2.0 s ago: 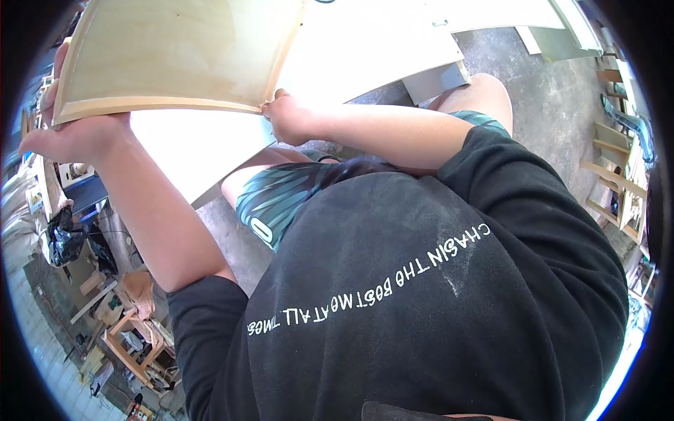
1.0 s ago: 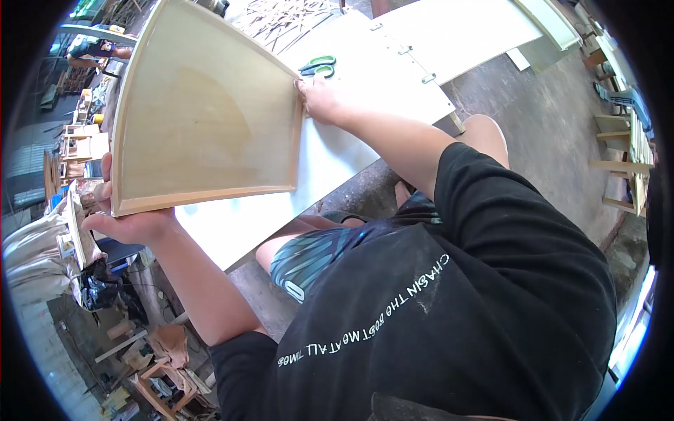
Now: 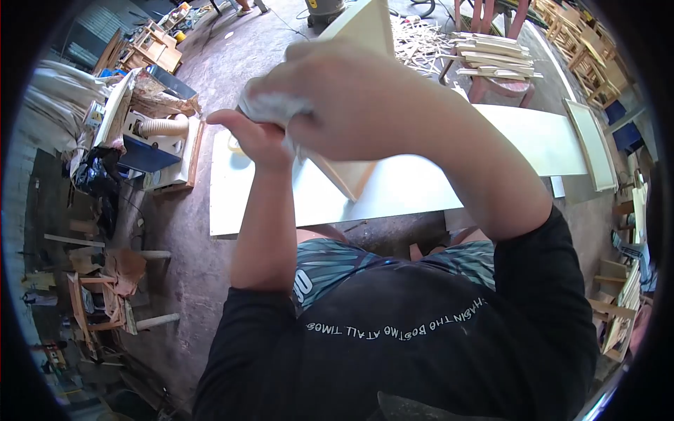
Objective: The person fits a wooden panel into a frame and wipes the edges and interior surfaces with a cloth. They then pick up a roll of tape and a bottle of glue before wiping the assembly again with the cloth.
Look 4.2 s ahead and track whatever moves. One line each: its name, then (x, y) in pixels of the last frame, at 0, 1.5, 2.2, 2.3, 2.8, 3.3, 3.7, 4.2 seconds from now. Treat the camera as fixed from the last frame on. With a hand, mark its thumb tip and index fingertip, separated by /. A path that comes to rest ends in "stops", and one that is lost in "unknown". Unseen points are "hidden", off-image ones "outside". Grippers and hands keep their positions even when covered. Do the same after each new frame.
wooden framed panel: (353, 95) (359, 95) (388, 58) (387, 64) (402, 73) (375, 98) (358, 111) (354, 125)
white cloth rag: (274, 108) (383, 3) (321, 72) (313, 75) (282, 138) (452, 172) stops
left hand: (198, 126)/(271, 90) (219, 125)/(301, 95) (227, 127)/(265, 57) (224, 130)/(264, 59) (226, 124)/(272, 56) (247, 113)/(279, 58) (304, 106)/(290, 79) (268, 94)/(272, 79)
right hand: (309, 111)/(268, 96) outside (342, 107)/(341, 95) (330, 121)/(329, 106) (266, 137)/(271, 77) (433, 156)/(443, 131) outside (461, 44)/(436, 17)

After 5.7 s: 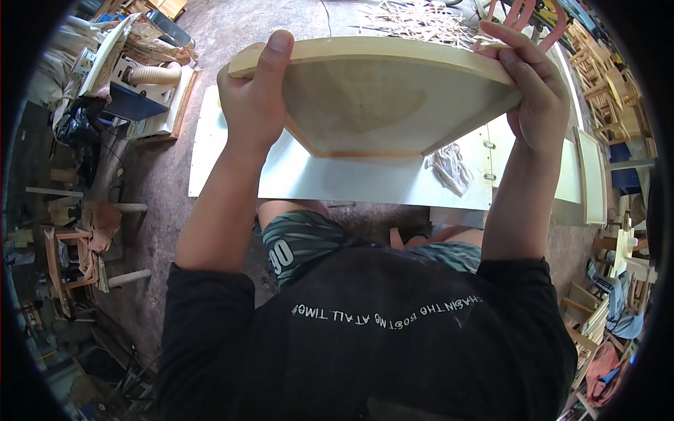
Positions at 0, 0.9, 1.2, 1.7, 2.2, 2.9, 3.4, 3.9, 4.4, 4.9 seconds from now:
wooden framed panel: (374, 97) (377, 102) (374, 104) (369, 114) (388, 105) (387, 106) (375, 101) (390, 96) (383, 101) (386, 95)
white cloth rag: (451, 168) (451, 168) (451, 168) (451, 168) (451, 168) (453, 167) (447, 176) (463, 190) (438, 171) (517, 139)
left hand: (281, 34)/(289, 64) (280, 27)/(284, 36) (282, 26)/(270, 25) (280, 38)/(255, 44) (455, 216)/(464, 192) (451, 171)/(475, 166) (438, 208)/(445, 183) (200, 66)/(202, 41) (262, 29)/(268, 20) (266, 20)/(280, 1)
right hand: (511, 55)/(487, 26) (562, 70)/(539, 32) (530, 79)/(517, 65) (520, 98)/(523, 79) (518, 59)/(506, 55) (513, 59)/(499, 55) (508, 48)/(491, 37) (510, 46)/(497, 43) (434, 167)/(447, 151) (485, 116)/(516, 107)

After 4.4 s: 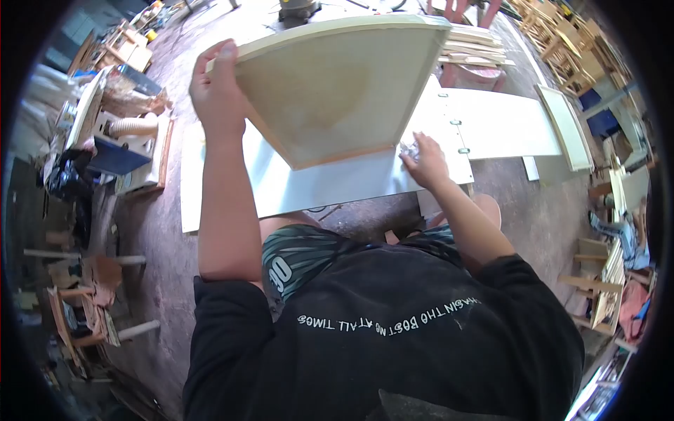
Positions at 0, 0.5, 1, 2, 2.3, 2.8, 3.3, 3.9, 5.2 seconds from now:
wooden framed panel: (335, 89) (338, 86) (329, 86) (341, 86) (340, 86) (348, 83) (346, 84) (341, 84) (334, 91)
white cloth rag: (410, 154) (444, 72) (356, 48) (247, 81) (279, 118) (239, 76) (239, 83) (239, 99) (429, 158)
left hand: (225, 50)/(229, 44) (228, 43)/(237, 28) (231, 44)/(241, 20) (235, 41)/(243, 21) (234, 37)/(243, 18) (233, 39)/(245, 21) (235, 37)/(247, 19) (232, 44)/(246, 24) (230, 68)/(240, 59)
right hand: (406, 152)/(414, 135) (421, 74)/(448, 58) (343, 66)/(366, 30) (263, 110)/(246, 78) (285, 148)/(272, 115) (245, 108)/(235, 68) (246, 116)/(233, 74) (246, 114)/(225, 77) (443, 17)/(442, 1)

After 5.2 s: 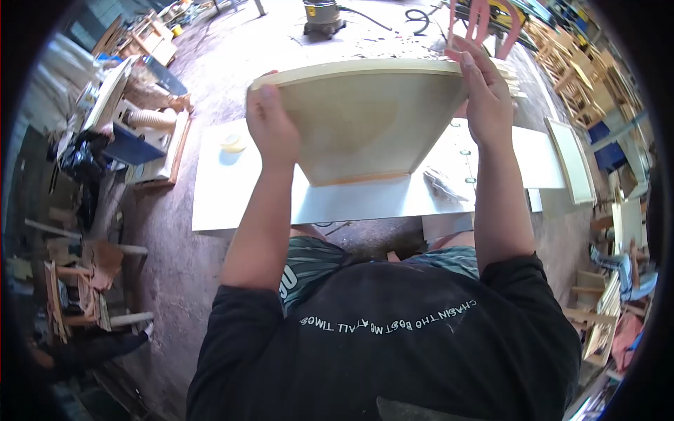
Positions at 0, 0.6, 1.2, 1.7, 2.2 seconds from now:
wooden framed panel: (360, 119) (348, 112) (357, 109) (392, 124) hidden
roll of clear yellowish tape: (233, 141) (233, 141) (229, 147) (261, 220) hidden
left hand: (268, 85)/(276, 76) (302, 123)/(269, 97) (247, 153)/(239, 144) (255, 209)/(257, 211) unknown
right hand: (463, 59)/(463, 42) (451, 48)/(461, 35) (455, 44)/(464, 37) (470, 7)/outside unknown

